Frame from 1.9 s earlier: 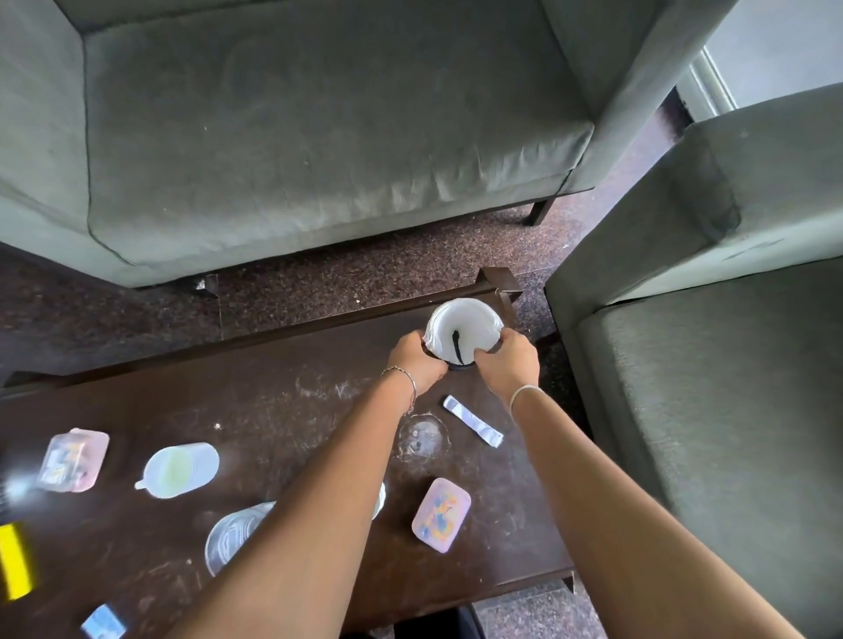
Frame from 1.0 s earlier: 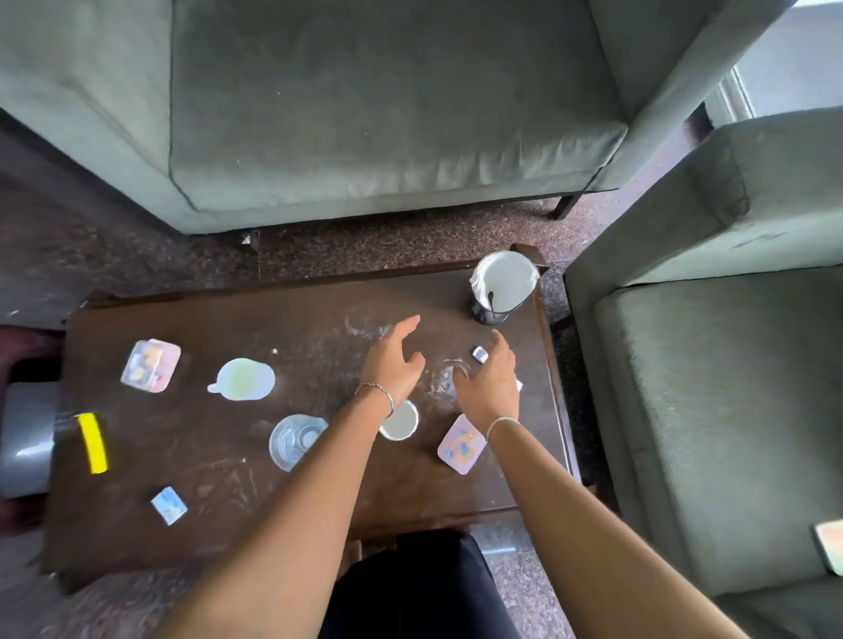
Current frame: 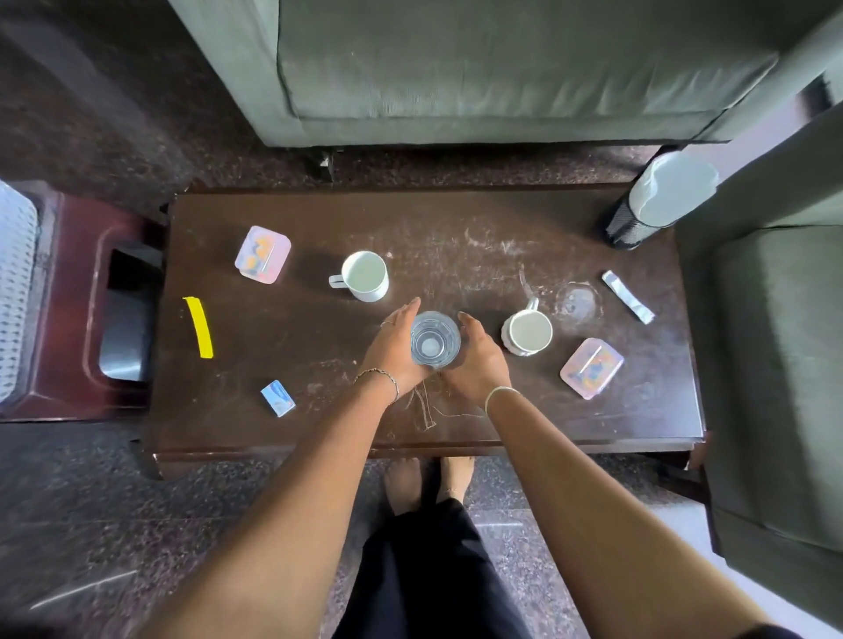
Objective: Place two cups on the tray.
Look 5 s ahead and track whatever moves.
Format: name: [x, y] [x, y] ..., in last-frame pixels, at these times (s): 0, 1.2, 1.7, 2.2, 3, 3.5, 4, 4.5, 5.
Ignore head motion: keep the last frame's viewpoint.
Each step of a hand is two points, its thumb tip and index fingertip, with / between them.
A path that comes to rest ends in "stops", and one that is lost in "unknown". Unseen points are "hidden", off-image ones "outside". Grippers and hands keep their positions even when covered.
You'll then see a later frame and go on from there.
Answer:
white mug with pale green inside: [365, 275] [365, 275] [365, 275] [366, 275] [346, 307] [430, 374] [497, 371] [491, 366] [468, 370]
white patterned mug: [528, 332] [528, 332] [528, 332] [528, 332] [528, 332] [528, 332] [528, 332] [526, 330] [550, 348]
clear drinking glass: [433, 340] [439, 314] stops
left hand: [437, 367]/[413, 300] [435, 336]/[416, 279] [350, 309]/[346, 275] [351, 295]/[353, 247] [347, 334]/[336, 285] [451, 407]/[419, 351] [516, 401]/[480, 351] [514, 393]/[475, 346] [493, 405]/[447, 349]
right hand: [432, 362]/[463, 314] [437, 350]/[468, 307] [361, 374]/[388, 358] [361, 317]/[396, 280] [356, 342]/[376, 299] [502, 397]/[504, 371] [535, 358]/[558, 335] [506, 340]/[540, 321] [520, 358]/[566, 342]

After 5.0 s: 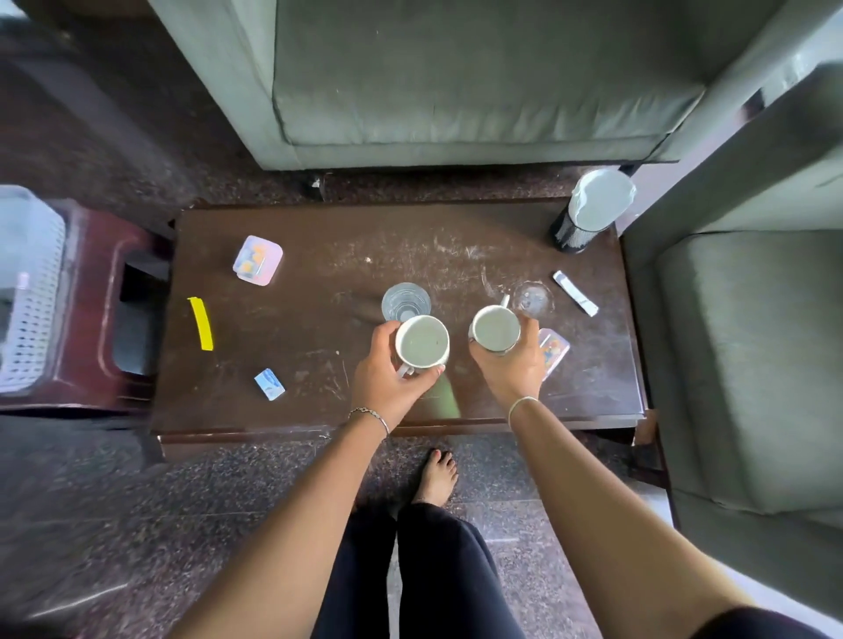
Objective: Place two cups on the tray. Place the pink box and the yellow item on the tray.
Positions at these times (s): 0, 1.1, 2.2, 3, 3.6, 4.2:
white mug with pale green inside: [423, 343] outside outside outside stops
white patterned mug: [495, 329] outside outside outside stops
left hand: [443, 370]/[406, 327] outside outside outside outside [37, 204]/[52, 182]
right hand: [469, 337]/[508, 324] outside outside [4, 279]/outside outside [123, 271]/[146, 244]

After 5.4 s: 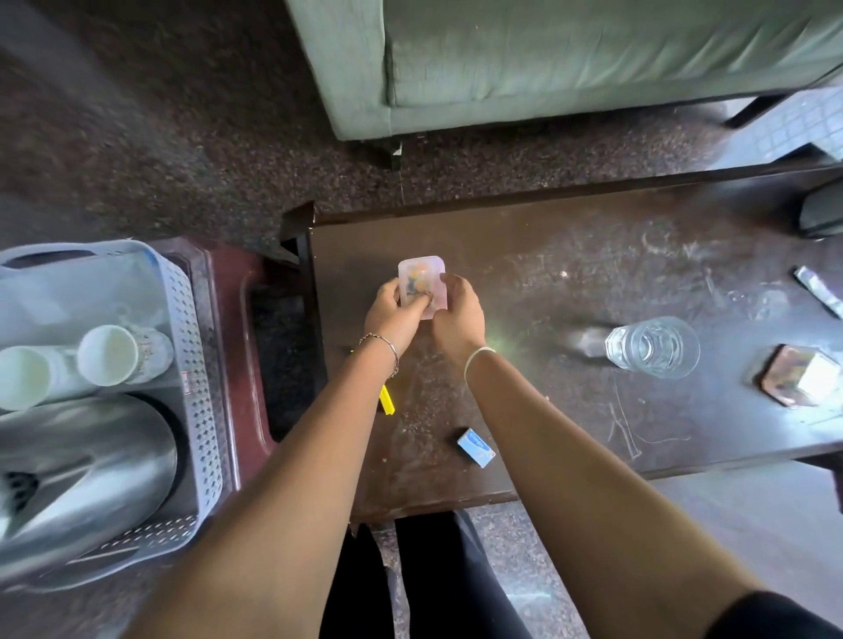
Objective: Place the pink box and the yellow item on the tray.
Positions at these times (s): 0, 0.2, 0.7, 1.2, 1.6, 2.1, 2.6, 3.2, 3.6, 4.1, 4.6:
small pink box: [421, 283] [400, 289] [324, 332] [315, 368] [289, 364] [63, 364] outside outside outside outside outside
yellow sachet: [386, 399] [386, 399] [386, 399] [375, 371] [372, 354] [178, 329] outside [34, 340] [55, 346] [89, 344] [124, 368]
left hand: [426, 294]/[410, 281] [414, 290]/[391, 291] [330, 333]/[327, 336] [304, 371]/[308, 362] [280, 366]/[286, 351] [66, 361]/[81, 339] outside outside outside outside/[12, 300] [1, 333]/[15, 297]
right hand: [437, 305]/[442, 277] [431, 309]/[427, 288] [390, 362]/[389, 354] [392, 397]/[399, 379] [363, 386]/[373, 359] [201, 381]/[182, 244] [14, 326]/[10, 275] [68, 314]/[66, 282] [101, 321]/[81, 288] [127, 313]/[128, 284] [154, 335]/[159, 315]

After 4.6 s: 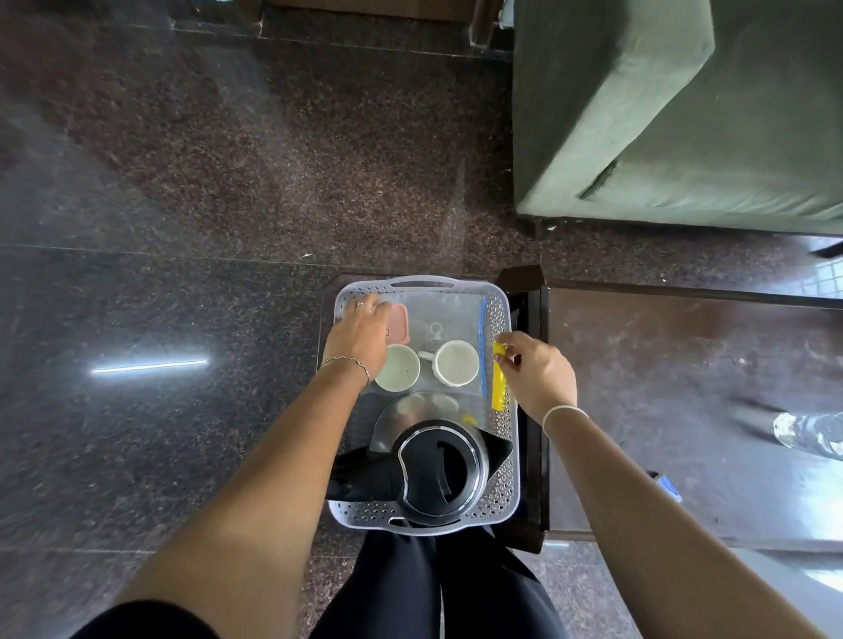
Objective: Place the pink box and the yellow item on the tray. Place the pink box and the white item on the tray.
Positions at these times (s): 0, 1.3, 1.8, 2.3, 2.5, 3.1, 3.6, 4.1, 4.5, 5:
small pink box: [394, 323] [372, 323] stops
yellow sachet: [499, 377] [491, 393] stops
left hand: [375, 331]/[383, 306] [716, 473]/[718, 460] outside outside outside outside outside outside outside outside
right hand: [502, 355]/[498, 340] [787, 546]/[769, 530] outside outside outside outside outside outside outside outside

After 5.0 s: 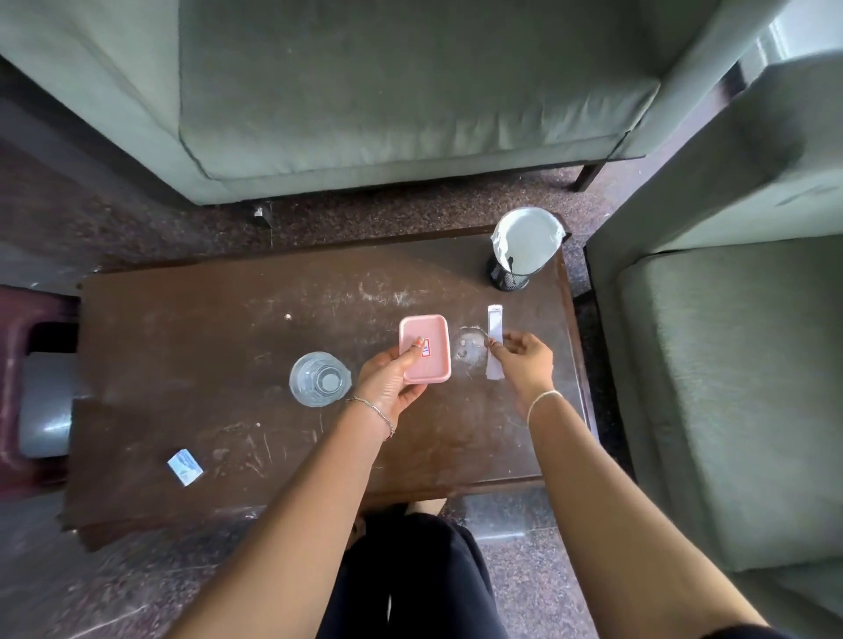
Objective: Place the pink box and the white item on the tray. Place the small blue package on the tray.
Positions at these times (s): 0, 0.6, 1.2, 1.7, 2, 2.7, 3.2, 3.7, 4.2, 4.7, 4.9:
small pink box: [424, 349] [75, 481] outside outside outside outside outside outside stops
white sachet: [495, 341] [214, 428] outside outside outside outside outside outside outside hidden hidden
left hand: [425, 344]/[416, 347] [48, 491]/[61, 478] outside outside outside outside outside outside outside outside outside
right hand: [490, 340]/[499, 337] [173, 452]/[195, 429] outside outside outside outside outside outside outside outside [71, 441]/[79, 440]

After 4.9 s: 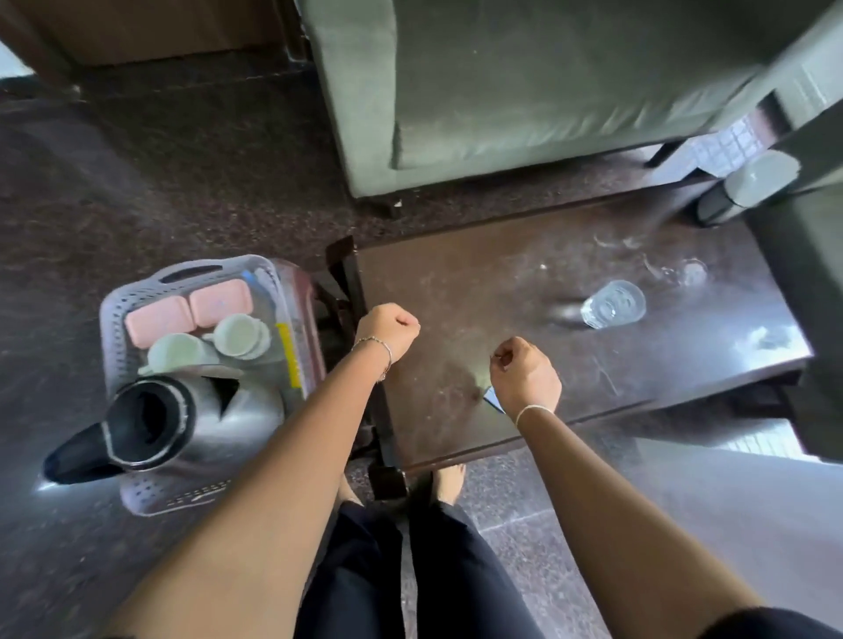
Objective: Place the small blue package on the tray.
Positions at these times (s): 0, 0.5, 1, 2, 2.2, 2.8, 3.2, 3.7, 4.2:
small blue package: [494, 399] [500, 398] [487, 392] [154, 281] [96, 302] [91, 353] [101, 354] [90, 369] [76, 388]
left hand: [410, 328]/[418, 331] [484, 387]/[485, 382] [464, 390]/[459, 387] [176, 293]/[166, 276] [118, 314]/[97, 298] [100, 356]/[101, 346] [123, 361]/[112, 352] [99, 366]/[109, 353] [142, 306]/[148, 298]
right hand: [499, 357]/[499, 358] [511, 406]/[518, 393] [485, 399]/[493, 389] [168, 309]/[174, 282] [133, 313]/[132, 294] [200, 316]/[190, 307] [215, 318]/[206, 306] [226, 321]/[219, 312] [248, 314]/[241, 301]

